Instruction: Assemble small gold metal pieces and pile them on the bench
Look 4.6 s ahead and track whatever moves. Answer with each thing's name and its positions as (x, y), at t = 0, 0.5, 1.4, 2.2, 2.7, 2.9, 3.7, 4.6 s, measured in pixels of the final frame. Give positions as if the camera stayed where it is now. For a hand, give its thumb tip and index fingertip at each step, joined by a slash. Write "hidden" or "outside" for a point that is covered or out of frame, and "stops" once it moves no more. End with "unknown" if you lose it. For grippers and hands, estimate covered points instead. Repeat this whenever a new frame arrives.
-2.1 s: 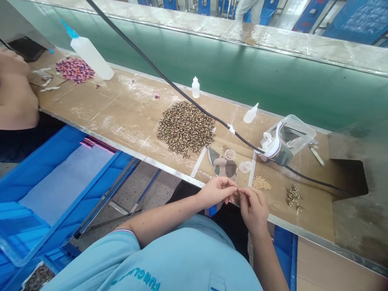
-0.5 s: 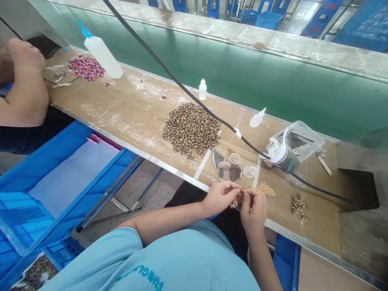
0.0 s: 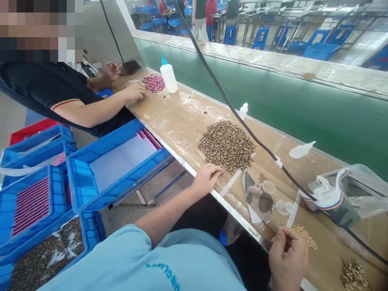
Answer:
thin glue applicator stick: (270, 227) (271, 228) (292, 216) (288, 209) (289, 209) (279, 213) (267, 216) (267, 216)
small gold metal piece: hidden hidden (263, 207) (263, 209) (263, 210) (263, 210) (263, 214) (264, 214)
left hand: (220, 173)/(224, 176) (223, 175)/(227, 173) (263, 207)/(262, 207) (267, 212)/(262, 209) (266, 211)/(263, 210) (264, 211)/(262, 208) (266, 214)/(261, 210) (267, 216)/(260, 212)
right hand: (279, 231)/(276, 230) (280, 231)/(278, 230) (301, 219)/(298, 221) (295, 213)/(293, 214) (297, 213)/(296, 215) (288, 218)/(285, 219) (268, 217)/(265, 220) (274, 225)/(269, 217)

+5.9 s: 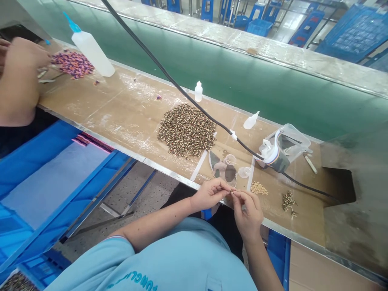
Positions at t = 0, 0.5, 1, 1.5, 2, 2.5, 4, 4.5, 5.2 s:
right hand: (234, 196)/(232, 193) (279, 201)/(278, 202) (269, 196)/(267, 199) (256, 197)/(256, 196) (261, 200)/(262, 199) (270, 200)/(268, 200) (237, 193)/(234, 189) (238, 194)/(235, 191) (239, 196)/(236, 194)

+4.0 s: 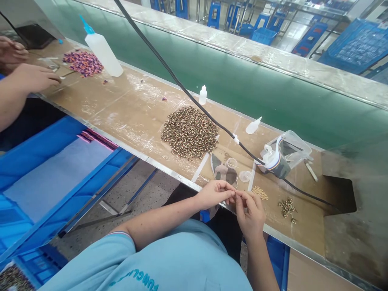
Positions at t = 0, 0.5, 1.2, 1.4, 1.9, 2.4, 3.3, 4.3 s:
left hand: (239, 194)/(235, 194) (238, 195)/(236, 198) (233, 196)/(235, 200) stops
right hand: (238, 197)/(235, 193) (239, 198)/(236, 195) (240, 200)/(237, 198) stops

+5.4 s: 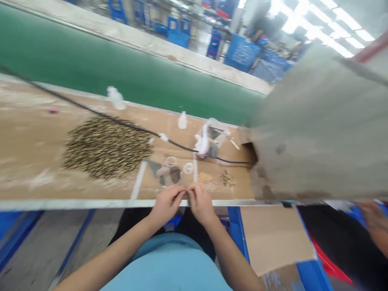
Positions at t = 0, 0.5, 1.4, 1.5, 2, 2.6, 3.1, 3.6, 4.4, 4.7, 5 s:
thin glue applicator stick: hidden hidden hidden (186, 191) (186, 190) (191, 172) (188, 168) (186, 168) (187, 170) (183, 182) (176, 189)
small gold metal piece: (186, 190) (185, 189) (184, 188) (184, 190) (124, 176) hidden hidden hidden hidden hidden hidden
small gold metal piece: hidden hidden hidden hidden hidden (142, 178) (166, 182) (166, 181) (162, 183) (168, 186) (168, 190)
left hand: (183, 193)/(187, 194) (181, 192)/(187, 193) (182, 192)/(186, 191) (180, 194)/(185, 193) (120, 179)/(122, 178) (137, 183)/(145, 181) (166, 184)/(168, 184) (166, 183)/(168, 180) (164, 183)/(163, 183) (166, 188)/(170, 185) (166, 189)/(166, 187)
right hand: (189, 191)/(186, 193) (188, 191)/(186, 193) (189, 190)/(188, 191) (189, 190)/(189, 190) (189, 189)/(191, 187) (194, 171)/(196, 173) (189, 166)/(194, 169) (188, 166)/(193, 169) (190, 168)/(192, 170) (185, 179)/(187, 180) (179, 186)/(180, 189)

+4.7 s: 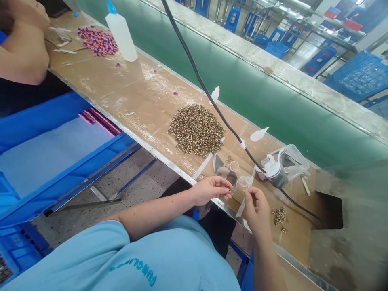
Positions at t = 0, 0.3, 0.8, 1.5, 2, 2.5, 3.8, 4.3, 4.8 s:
thin glue applicator stick: (241, 192) (233, 194) (232, 194) hidden hidden hidden hidden hidden hidden
small gold metal piece: (231, 188) (230, 192) (230, 193) (230, 194) (231, 192) (231, 199) stops
left hand: (233, 191)/(231, 188) (232, 191)/(226, 188) (232, 193)/(227, 189) (233, 193)/(226, 190) (234, 195)/(226, 192) (233, 200)/(227, 197) (234, 201)/(230, 198) (234, 202)/(230, 198) (235, 200)/(232, 201)
right hand: (246, 192)/(244, 193) (238, 193)/(235, 196) (234, 193)/(232, 196) (235, 196)/(230, 196) (232, 205)/(232, 192) (233, 203)/(231, 198) (281, 220)/(279, 220) (258, 207)/(255, 207) (251, 205)/(249, 205)

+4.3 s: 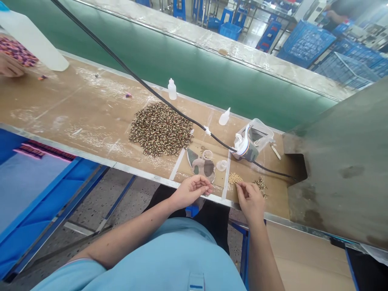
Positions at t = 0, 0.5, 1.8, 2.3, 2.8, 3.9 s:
right hand: (238, 185)/(237, 186) (230, 186)/(229, 187) (211, 188)/(209, 187) (212, 187)/(210, 187) (212, 189)/(209, 188) (214, 190)/(212, 193)

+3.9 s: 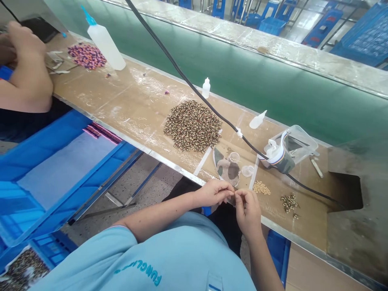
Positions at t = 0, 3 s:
small gold metal piece: (235, 192) (232, 183)
left hand: (232, 193)/(233, 197) (236, 186)/(233, 184)
right hand: (238, 195)/(235, 197) (250, 186)/(252, 184)

